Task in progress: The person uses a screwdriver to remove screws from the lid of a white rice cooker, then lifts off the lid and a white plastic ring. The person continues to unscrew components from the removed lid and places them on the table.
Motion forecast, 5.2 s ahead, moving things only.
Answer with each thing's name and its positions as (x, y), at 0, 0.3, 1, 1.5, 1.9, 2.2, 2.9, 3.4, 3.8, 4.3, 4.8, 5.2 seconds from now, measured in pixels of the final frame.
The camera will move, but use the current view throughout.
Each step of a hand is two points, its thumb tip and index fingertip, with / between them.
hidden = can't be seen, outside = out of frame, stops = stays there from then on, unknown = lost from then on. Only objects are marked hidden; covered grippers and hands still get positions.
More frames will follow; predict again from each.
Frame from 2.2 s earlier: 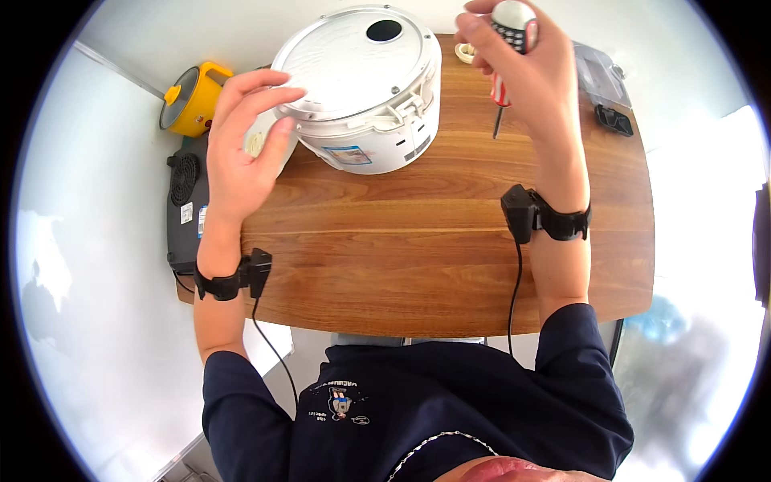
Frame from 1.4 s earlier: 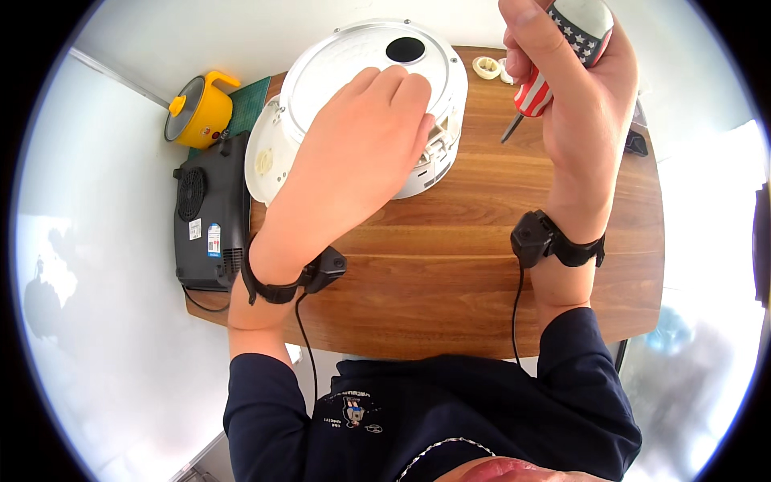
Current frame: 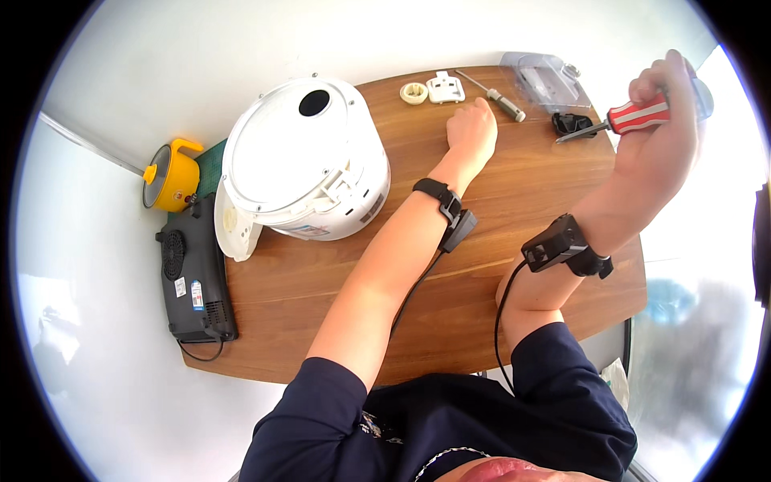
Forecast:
stars-and-stripes screwdriver: (641, 114) (636, 108) (537, 25) (364, 5) (351, 26) (345, 32) (353, 35) (348, 40) (346, 43) (344, 40) (338, 29) (328, 30)
left hand: (481, 126)/(478, 120) (481, 124)/(475, 117) (261, 146)/(247, 118) (372, 204)/(346, 128) (356, 190)/(346, 138) (362, 188)/(350, 130) (358, 192)/(352, 131) (359, 193)/(354, 130) (354, 192)/(352, 130) (357, 190)/(358, 128) (357, 192)/(352, 135) (355, 190)/(350, 132)
right hand: (669, 59)/(663, 61) (668, 57)/(665, 64) (557, 3)/(627, 5) outside outside outside outside outside outside outside outside outside

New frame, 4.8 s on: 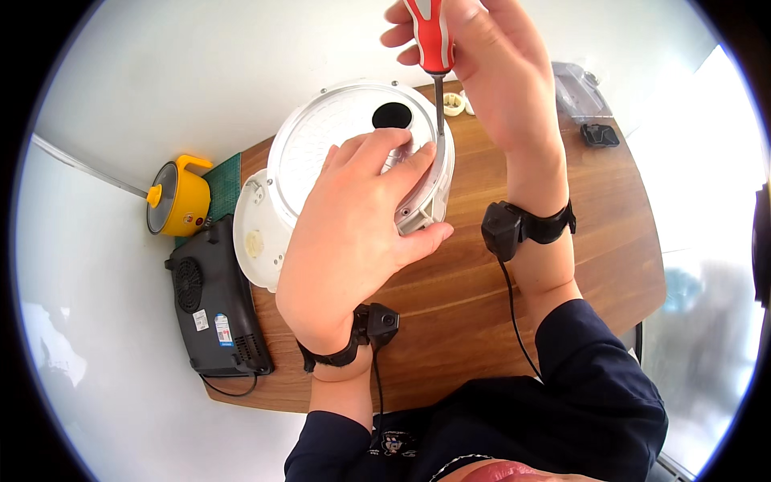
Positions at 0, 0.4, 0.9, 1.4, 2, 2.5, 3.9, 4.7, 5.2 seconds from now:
white rice cooker: (359, 164) (359, 164) (359, 164) (359, 164) (359, 164) (359, 164) (359, 164) (375, 156) (374, 161)
stars-and-stripes screwdriver: (432, 39) (426, 39) (427, 42) (434, 41) (434, 54) (421, 54) (453, 56) (509, 24) (483, 39)
small metal screw: (394, 83) (394, 83) (394, 83) (394, 83) (394, 83) (394, 83) (394, 83) (449, 111) (448, 115)
right hand: outside outside outside (397, 8)/outside outside outside outside outside outside

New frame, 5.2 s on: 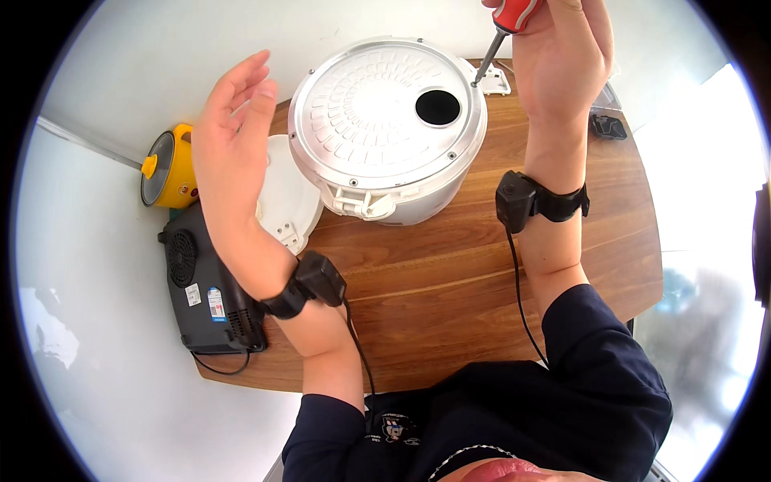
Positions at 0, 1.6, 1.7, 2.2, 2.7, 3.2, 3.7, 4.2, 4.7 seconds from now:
stars-and-stripes screwdriver: (514, 14) outside outside outside outside outside (507, 3) outside (495, 1)
left hand: (275, 82)/(267, 59) (300, 74)/(331, 59) stops

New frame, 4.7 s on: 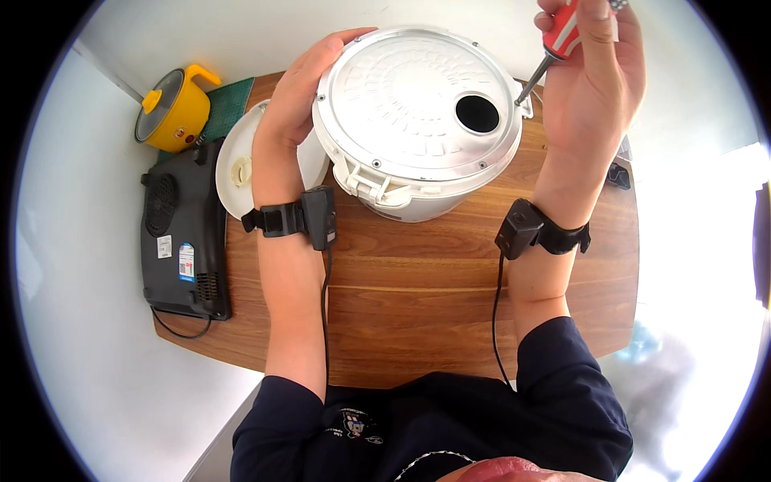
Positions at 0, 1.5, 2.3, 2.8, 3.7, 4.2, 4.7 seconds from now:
stars-and-stripes screwdriver: (566, 31) (549, 30) (639, 83) (627, 71) (622, 73) (612, 70) (606, 70)
small metal screw: (517, 102) (541, 111) (511, 102) hidden hidden hidden hidden
left hand: (339, 43)/(372, 37) (494, 101)/(482, 91) (505, 95)/(503, 93) (490, 91)/(488, 86) (488, 84)/(480, 79) (487, 91)/(469, 83) (496, 95)/(484, 83)
right hand: (642, 11)/outside outside (708, 92)/(689, 43) (693, 71)/(670, 23) (690, 67)/(664, 20) (676, 56)/(649, 12) (671, 52)/(644, 10)

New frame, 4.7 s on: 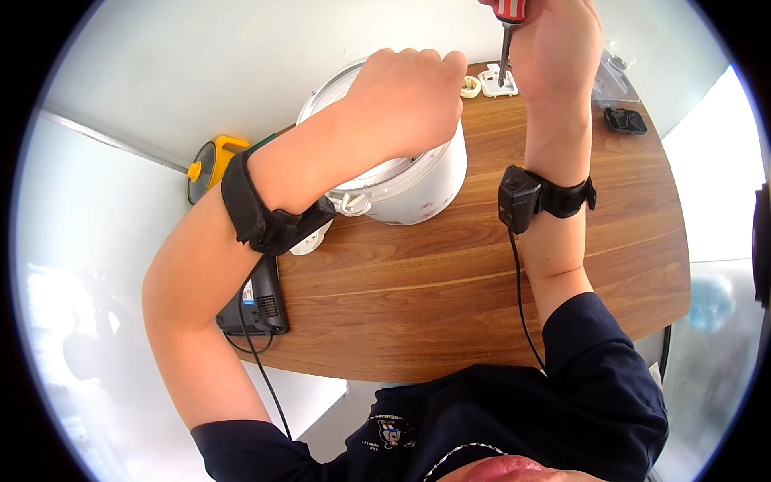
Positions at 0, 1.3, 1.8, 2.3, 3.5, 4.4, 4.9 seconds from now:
stars-and-stripes screwdriver: (511, 14) outside (452, 10) (528, 106) (521, 78) (534, 43) (503, 18)
left hand: (442, 89)/(429, 83) outside/(403, 4) (377, 9)/(402, 25) (362, 73)/(370, 71) (398, 184)/(380, 109) (432, 163)/(399, 88) (421, 166)/(414, 103)
right hand: outside outside outside (531, 108)/(529, 100) (466, 24)/(490, 49) outside outside

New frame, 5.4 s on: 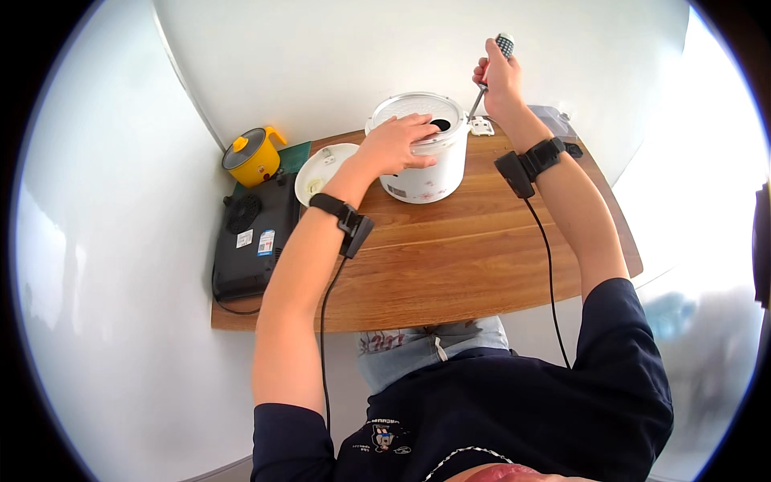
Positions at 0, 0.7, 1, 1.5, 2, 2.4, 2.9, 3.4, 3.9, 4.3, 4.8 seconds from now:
white rice cooker: (418, 147) (435, 168) (424, 166) stops
stars-and-stripes screwdriver: (488, 76) (499, 75) (488, 72) (483, 88) (495, 90) (494, 94) (494, 88) (485, 87) (492, 90) (481, 87) (496, 87)
left hand: (429, 162)/(432, 130) (408, 190)/(428, 170) (444, 143)/(449, 126) (463, 143)/(465, 138) (453, 170)/(467, 143) (399, 112)/(401, 97) (383, 107)/(390, 105) (397, 120)/(411, 114) stops
right hand: (488, 42)/(489, 55) (496, 48)/(494, 59) (484, 41)/(484, 56) (481, 53)/(478, 66) (502, 54)/(489, 53) (501, 55)/(487, 55) (502, 58)/(487, 50) (491, 55)/(483, 48) (488, 43)/(497, 24) (499, 45)/(481, 21) (506, 35)/(498, 20)

